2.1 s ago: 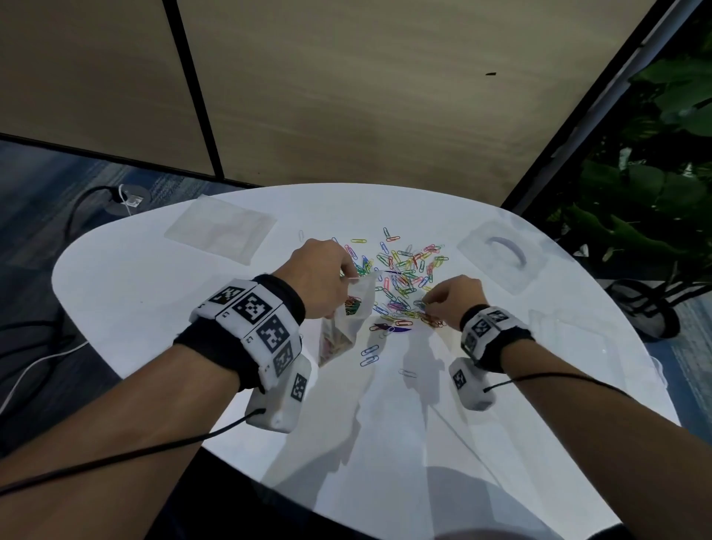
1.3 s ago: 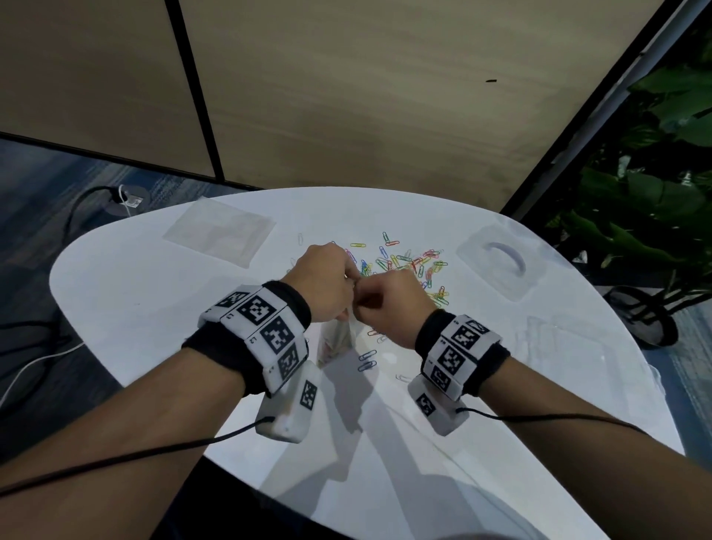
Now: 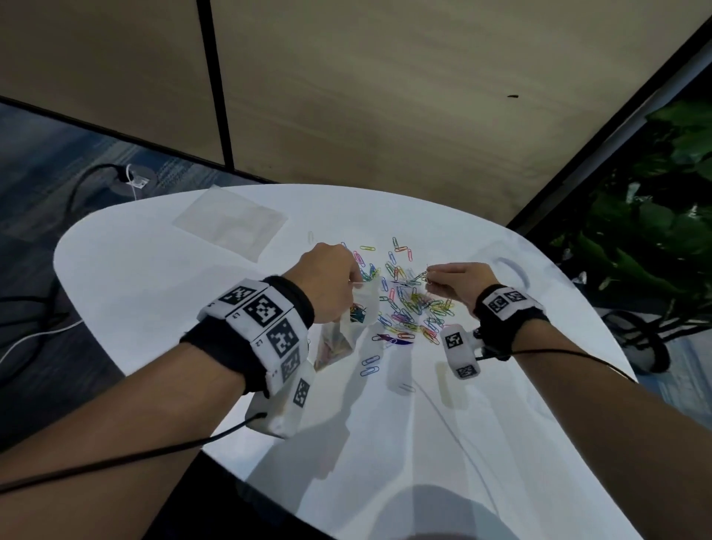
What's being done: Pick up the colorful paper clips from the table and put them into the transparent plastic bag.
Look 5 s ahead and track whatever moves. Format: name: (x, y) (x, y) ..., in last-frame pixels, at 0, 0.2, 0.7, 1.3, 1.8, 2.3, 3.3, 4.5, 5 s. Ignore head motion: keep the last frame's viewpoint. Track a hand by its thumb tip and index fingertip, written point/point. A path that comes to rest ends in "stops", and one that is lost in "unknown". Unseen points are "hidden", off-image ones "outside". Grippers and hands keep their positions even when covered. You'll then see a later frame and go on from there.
left hand: (338, 282)/(357, 282) (342, 284)/(360, 292) (362, 289)/(371, 299) (346, 280)/(359, 282) (347, 284)/(361, 286) (357, 291)/(368, 299) (349, 281)/(362, 286) (341, 283)/(351, 286) (342, 282)/(353, 283)
right hand: (429, 277)/(429, 275) (423, 272)/(415, 270) (367, 306)/(367, 301) (428, 261)/(425, 252) (423, 337)/(417, 307) (448, 318)/(443, 320) (414, 289)/(405, 279) (417, 280)/(416, 284) (357, 301)/(357, 304)

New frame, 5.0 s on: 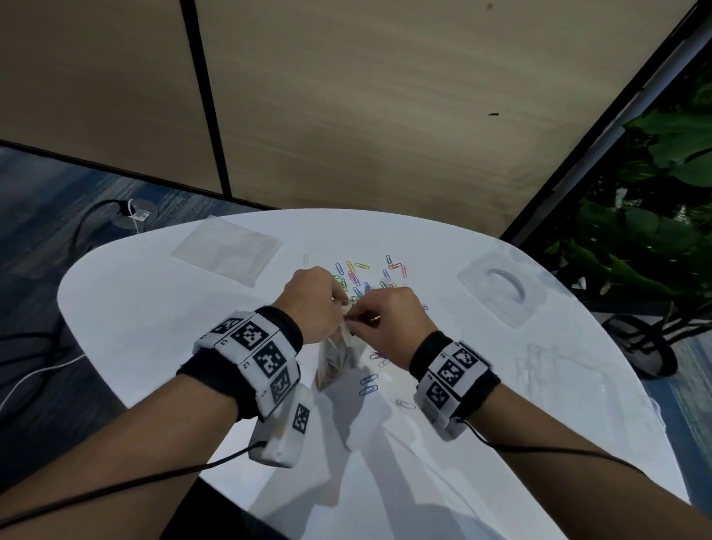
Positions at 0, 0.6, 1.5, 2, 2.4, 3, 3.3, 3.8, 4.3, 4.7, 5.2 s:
transparent plastic bag of clips: (337, 354) (322, 342) (331, 342) (328, 340) (277, 329) (259, 329) (259, 329) (264, 331) (251, 333) (244, 324) (253, 323)
colorful paper clips: (370, 279) (370, 279) (370, 279) (370, 279) (370, 279) (319, 302) (342, 311) (323, 321) (323, 321) (313, 308) (360, 316)
left hand: (335, 303)/(346, 303) (312, 293)/(325, 293) (326, 298)/(338, 300) (324, 295)/(333, 298) (262, 287)/(278, 292) (262, 282)/(270, 290) (259, 282)/(270, 290) (269, 283)/(277, 290) (246, 278)/(258, 286) (235, 275)/(243, 283) (252, 277)/(257, 286)
right hand: (351, 320)/(351, 323) (399, 274)/(401, 258) (387, 293)/(387, 289) (352, 300)/(347, 297) (390, 273)/(403, 267) (363, 329)/(342, 302) (370, 301)/(364, 301) (287, 291)/(287, 284) (278, 295)/(259, 289) (295, 274)/(289, 259) (293, 312)/(288, 297)

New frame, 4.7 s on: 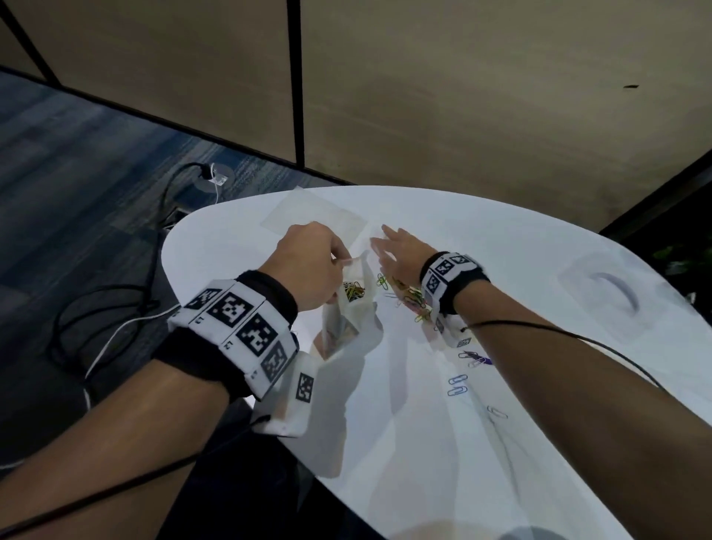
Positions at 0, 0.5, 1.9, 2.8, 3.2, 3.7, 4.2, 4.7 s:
transparent plastic bag of clips: (345, 308) (355, 309) (355, 322) (376, 315) (396, 317) (432, 333) (416, 341) (404, 322)
colorful paper clips: (411, 297) (519, 329) (519, 329) (479, 312) (466, 324) (492, 344) stops
left hand: (341, 256)/(347, 264) (359, 260)/(361, 270) (364, 268)/(374, 274) (374, 276)/(386, 280) (399, 277)/(407, 285) (438, 287)/(443, 296) (429, 285)/(442, 299) (388, 272)/(399, 284)
right hand: (383, 256)/(375, 240) (378, 296)/(371, 279) (378, 287)/(370, 295) (450, 340)/(438, 327) (475, 324)/(470, 332) (481, 286)/(477, 287) (445, 315)/(435, 326) (491, 295)/(497, 293)

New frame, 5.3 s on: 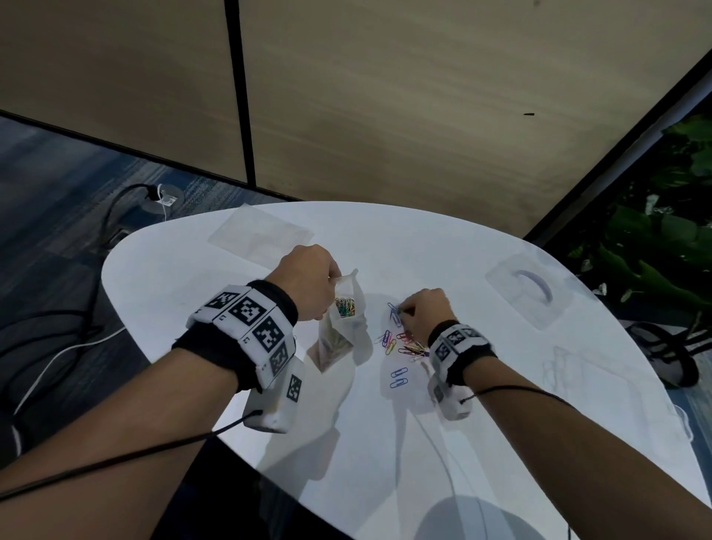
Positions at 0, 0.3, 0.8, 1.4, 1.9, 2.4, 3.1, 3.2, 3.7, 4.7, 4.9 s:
transparent plastic bag of clips: (339, 323) (345, 324) (347, 328) (340, 316) (342, 317) (343, 319) (337, 334) (337, 335) (344, 320) (348, 323) (353, 326)
colorful paper clips: (402, 337) (408, 339) (408, 339) (408, 339) (406, 351) (404, 361) (387, 374) (387, 374) (387, 374) (395, 375) (403, 375)
left hand: (327, 278)/(336, 285) (332, 281)/(343, 289) (341, 277)/(349, 284) (322, 280)/(339, 284) (327, 282)/(339, 283) (328, 289)/(342, 289) (340, 286)/(352, 292) (340, 287)/(352, 294) (336, 291)/(343, 291) (341, 299)/(348, 295) (347, 295)/(357, 294)
right hand: (404, 312)/(399, 317) (407, 288)/(405, 286) (357, 297)/(353, 287) (435, 297)/(433, 288) (379, 345)/(374, 313) (415, 334)/(417, 339) (358, 304)/(352, 314) (360, 308)/(351, 318) (436, 345)/(449, 337) (408, 355)/(403, 356) (412, 337)/(413, 332)

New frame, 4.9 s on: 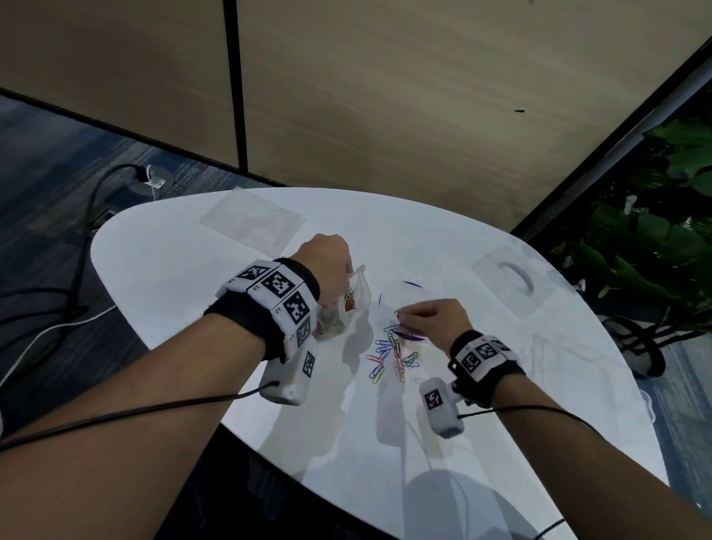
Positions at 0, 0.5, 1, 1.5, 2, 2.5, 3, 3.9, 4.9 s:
transparent plastic bag of clips: (344, 306) (343, 302) (339, 303) (344, 306) (348, 310) (349, 308) (338, 311) (350, 324) (342, 313)
colorful paper clips: (392, 356) (392, 356) (383, 341) (378, 367) (397, 362) (397, 362) (388, 375) (403, 394) (403, 394)
left hand: (338, 276)/(348, 276) (335, 271)/(346, 275) (328, 274)/(335, 274) (336, 275)/(345, 278) (342, 281)/(353, 285) (345, 277)/(354, 282) (331, 278)/(341, 288) (352, 295)/(357, 300) (336, 280)/(348, 287)
right hand: (400, 320)/(401, 316) (384, 280)/(372, 272) (365, 372)/(363, 338) (395, 382)/(390, 383) (405, 327)/(408, 320) (379, 281)/(372, 277) (399, 379)/(397, 350) (403, 359)/(407, 350) (404, 349)/(409, 341)

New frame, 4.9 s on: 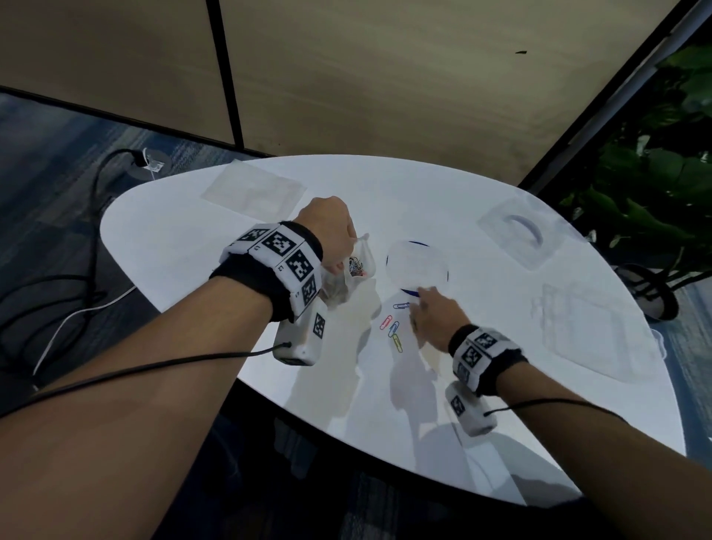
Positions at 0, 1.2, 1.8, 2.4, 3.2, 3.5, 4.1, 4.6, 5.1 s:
transparent plastic bag of clips: (350, 271) (357, 277) (358, 276) (358, 274) (365, 276) (365, 277) (366, 276) (371, 282) (388, 285)
colorful paper clips: (395, 327) (395, 327) (395, 327) (415, 340) (427, 346) stops
left hand: (342, 238)/(354, 246) (355, 245)/(363, 251) (356, 245)/(357, 246) (358, 245)/(357, 247) (366, 250)/(371, 255) (363, 251)/(370, 255) (367, 250)/(369, 256) (380, 253)/(382, 259) (389, 257)/(400, 266)
right hand: (414, 305)/(419, 298) (418, 303)/(423, 302) (398, 260)/(393, 254) (427, 344)/(412, 333) (430, 359)/(430, 357) (441, 361)/(422, 355) (432, 351)/(435, 351) (437, 345)/(437, 341) (415, 270)/(413, 273)

